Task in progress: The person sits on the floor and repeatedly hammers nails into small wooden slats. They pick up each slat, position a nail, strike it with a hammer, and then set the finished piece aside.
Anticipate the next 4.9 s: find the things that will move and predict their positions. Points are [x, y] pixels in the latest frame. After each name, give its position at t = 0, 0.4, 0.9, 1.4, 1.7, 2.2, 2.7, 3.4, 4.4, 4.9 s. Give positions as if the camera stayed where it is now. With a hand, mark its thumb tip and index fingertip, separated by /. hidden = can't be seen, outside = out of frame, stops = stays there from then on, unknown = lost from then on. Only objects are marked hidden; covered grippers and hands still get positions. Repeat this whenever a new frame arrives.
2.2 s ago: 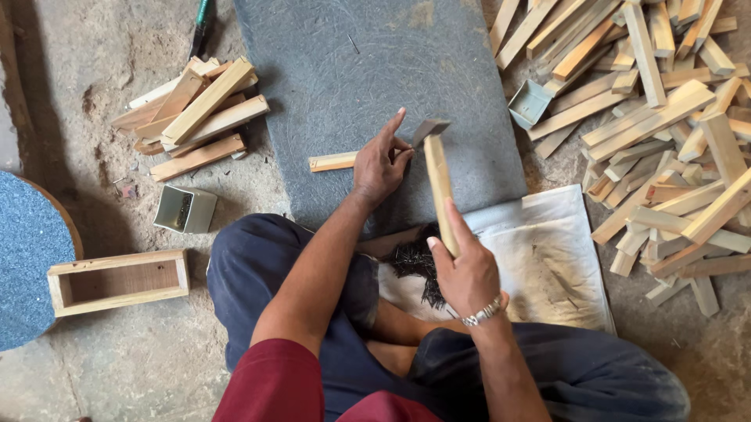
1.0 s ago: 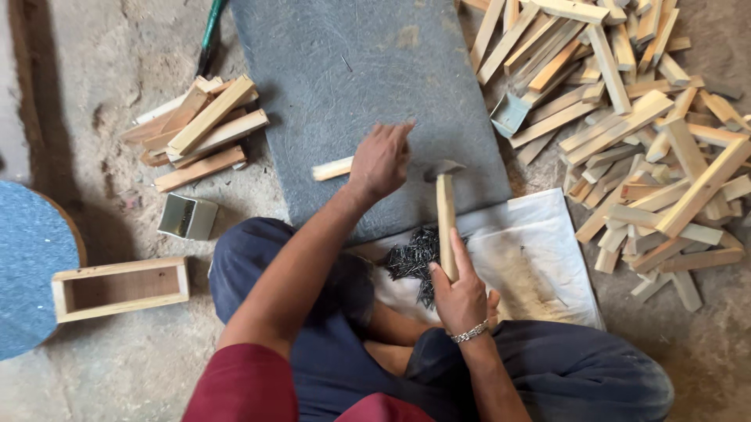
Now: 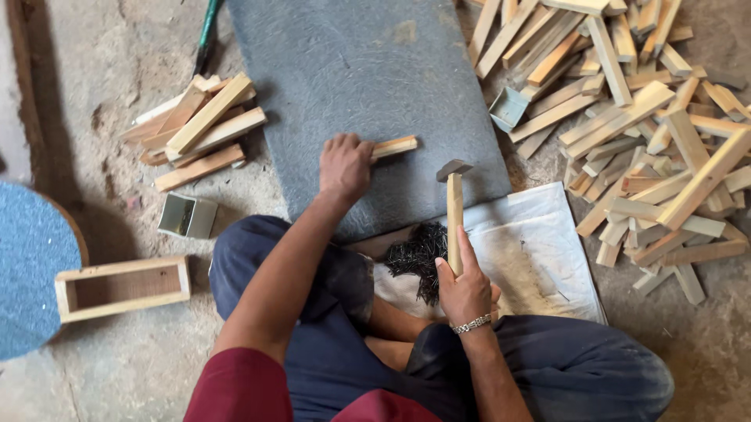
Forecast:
wooden-handled hammer: [455, 218] [436, 201] [447, 205] [450, 204] [445, 205] [441, 202] [447, 202] [441, 197] [437, 179] [434, 195]
orange-streaked wooden slat: [375, 150] [360, 169] [360, 169] [360, 169] [360, 169] [360, 169] [350, 164] [348, 158] [341, 162] [342, 162]
left hand: [373, 157]/[372, 147] [422, 276]/[422, 267] [429, 282]/[431, 276] [427, 276]/[426, 273] [420, 256]/[415, 256] [384, 200]/[387, 193] [387, 153]/[388, 146] [394, 155]/[398, 144] [393, 164]/[374, 114] [387, 168]/[381, 121]
right hand: [437, 259]/[464, 223] [428, 245]/[450, 206] [434, 250]/[460, 213] [436, 245]/[459, 213] [433, 243]/[457, 205] [429, 245]/[453, 209] [434, 242]/[460, 209] [429, 239]/[454, 203] [428, 235]/[450, 201] [423, 241]/[444, 206]

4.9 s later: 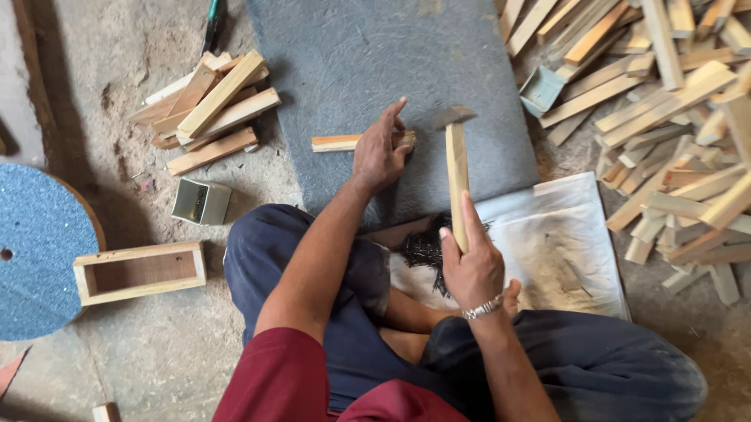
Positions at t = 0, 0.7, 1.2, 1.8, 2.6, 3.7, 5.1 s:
wooden-handled hammer: [458, 178] [463, 223] [451, 190] [457, 227] [460, 232] [469, 201] [463, 242]
orange-streaked wooden slat: [359, 142] [324, 125] [324, 125] [324, 125] [258, 110] [178, 130] [178, 130]
pale wooden slat: hidden hidden [715, 91] [597, 166] [357, 197] stops
left hand: [407, 148]/[401, 96] [364, 72]/[348, 23] [574, 120]/[566, 100] [457, 159]/[463, 155] [279, 135]/[246, 122] [427, 257]/[423, 255] [406, 251]/[402, 250]
right hand: [444, 228]/[468, 191] [446, 242]/[460, 219] [447, 237]/[456, 220] [450, 240]/[448, 226] [447, 256]/[452, 238] [451, 240]/[485, 203] [443, 265]/[462, 236]

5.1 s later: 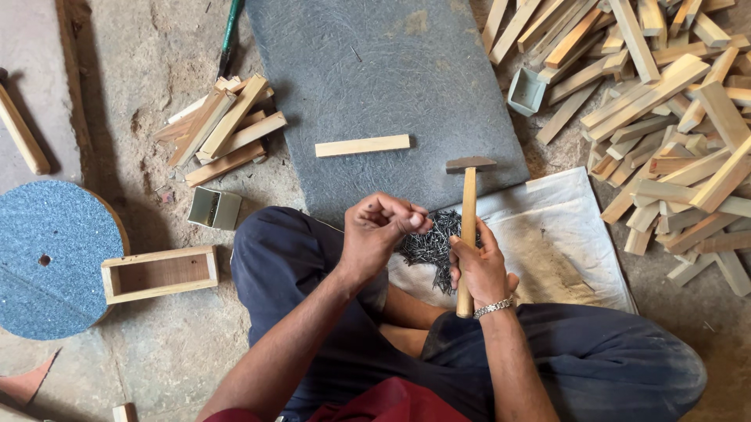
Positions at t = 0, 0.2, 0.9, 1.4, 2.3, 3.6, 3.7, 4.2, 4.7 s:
wooden-handled hammer: [468, 218] [468, 215] [472, 212] [473, 216] [445, 145] [470, 207] [471, 204] [469, 207] [444, 181]
pale wooden slat: [363, 145] [363, 145] [365, 131] [360, 130] [350, 137] [411, 124] [400, 138] [393, 146] [376, 150]
left hand: [412, 214]/[409, 214] [410, 194]/[410, 178] [404, 132]/[408, 128] [405, 132]/[410, 127] [409, 147]/[396, 101] [393, 100]/[383, 100] [377, 119]/[363, 136] [397, 158]/[389, 152] [438, 257]/[441, 247]
right hand: [450, 240]/[467, 215] [451, 237]/[466, 212] [460, 234]/[467, 213] [475, 225]/[473, 207] [434, 197]/[455, 158] [454, 234]/[480, 201] [456, 234]/[481, 200] [455, 235]/[479, 201] [440, 214]/[460, 175]

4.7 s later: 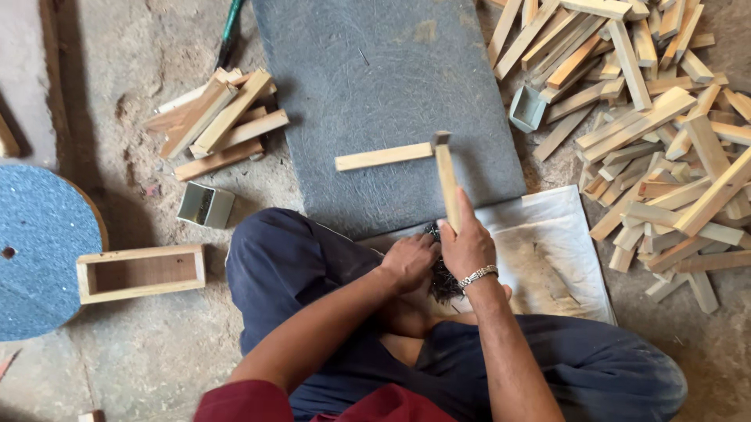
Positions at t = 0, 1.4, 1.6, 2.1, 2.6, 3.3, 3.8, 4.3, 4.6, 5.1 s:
wooden-handled hammer: [448, 190] [470, 218] [469, 216] [468, 217] [466, 218] [468, 212] [447, 174] [445, 174] [456, 186] [457, 222]
pale wooden slat: [384, 156] [384, 156] [384, 156] [380, 152] [376, 153] [374, 151] [372, 151] [369, 154] [372, 160] [362, 151]
left hand: [432, 262]/[435, 252] [413, 205]/[420, 201] [417, 195]/[423, 193] [414, 142]/[411, 137] [417, 144]/[419, 135] [422, 142]/[423, 137] [421, 149]/[420, 122] [418, 148]/[412, 110] [421, 161]/[411, 112] [381, 152]/[391, 142]
right hand: [442, 222]/[464, 185] [454, 241]/[480, 212] [453, 240]/[478, 211] [451, 239]/[481, 211] [450, 242]/[479, 213] [451, 239]/[480, 210] [437, 210]/[459, 173] [438, 212]/[457, 177] [440, 218]/[461, 185] [445, 246]/[469, 214]

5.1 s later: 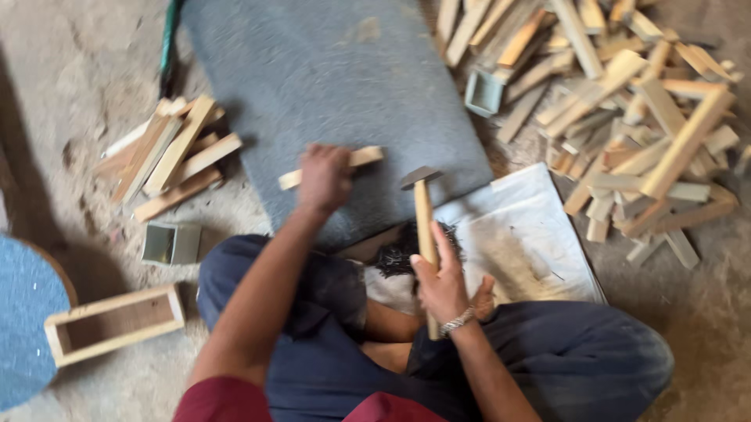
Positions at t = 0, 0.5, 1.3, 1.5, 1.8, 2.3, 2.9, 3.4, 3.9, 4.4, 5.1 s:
wooden-handled hammer: [425, 230] [427, 239] [424, 253] [428, 247] [435, 252] [412, 210] [416, 212] [441, 220] [449, 220] [451, 217] [420, 201]
pale wooden slat: [332, 168] [128, 127] stops
yellowish grained wooden slat: hidden [564, 83] [503, 162] [425, 178] [364, 183] [336, 187] [336, 187] [336, 187] [346, 184] [345, 176] [333, 176]
left hand: [343, 169]/[351, 157] [333, 115]/[328, 104] [448, 165]/[458, 176] [376, 186]/[388, 190] [327, 185]/[315, 173] [411, 275]/[412, 267] [412, 285]/[413, 274] [411, 276]/[418, 264] [382, 174]/[381, 170] [384, 161]/[387, 158] [387, 169]/[379, 135]
right hand: [416, 257]/[437, 220] [415, 256]/[431, 228] [417, 254]/[430, 232] [419, 259]/[434, 238] [420, 271]/[442, 243] [405, 249]/[422, 209] [407, 252]/[425, 213] [428, 248]/[448, 215] [432, 245]/[457, 212] [433, 244]/[458, 211] [412, 242]/[431, 204]

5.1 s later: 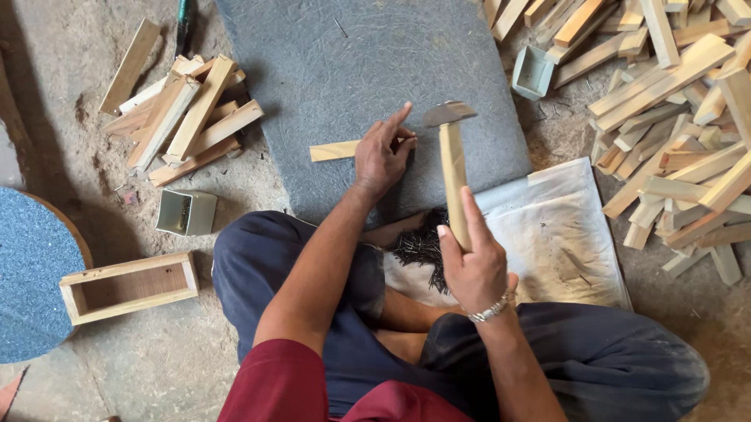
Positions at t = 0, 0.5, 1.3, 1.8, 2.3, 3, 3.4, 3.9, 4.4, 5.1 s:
wooden-handled hammer: [454, 182] [451, 181] [454, 206] [464, 223] [438, 189] [434, 189] [465, 222] [428, 192] [452, 198] [451, 194]
left hand: [413, 142]/[408, 103] [412, 145]/[398, 95] [405, 148]/[412, 112] [336, 133]/[323, 132] [425, 263]/[426, 251] [426, 259]/[433, 255] [424, 254]/[429, 240] [396, 226]/[393, 209] [389, 128]/[391, 120] [390, 128]/[396, 118]
right hand: [441, 227]/[467, 187] [434, 223]/[458, 185] [444, 246]/[468, 205] [450, 249]/[478, 212] [433, 225]/[452, 182] [430, 232]/[448, 189] [452, 247]/[476, 206] [426, 229]/[441, 186] [438, 225]/[461, 187] [437, 225]/[462, 187]

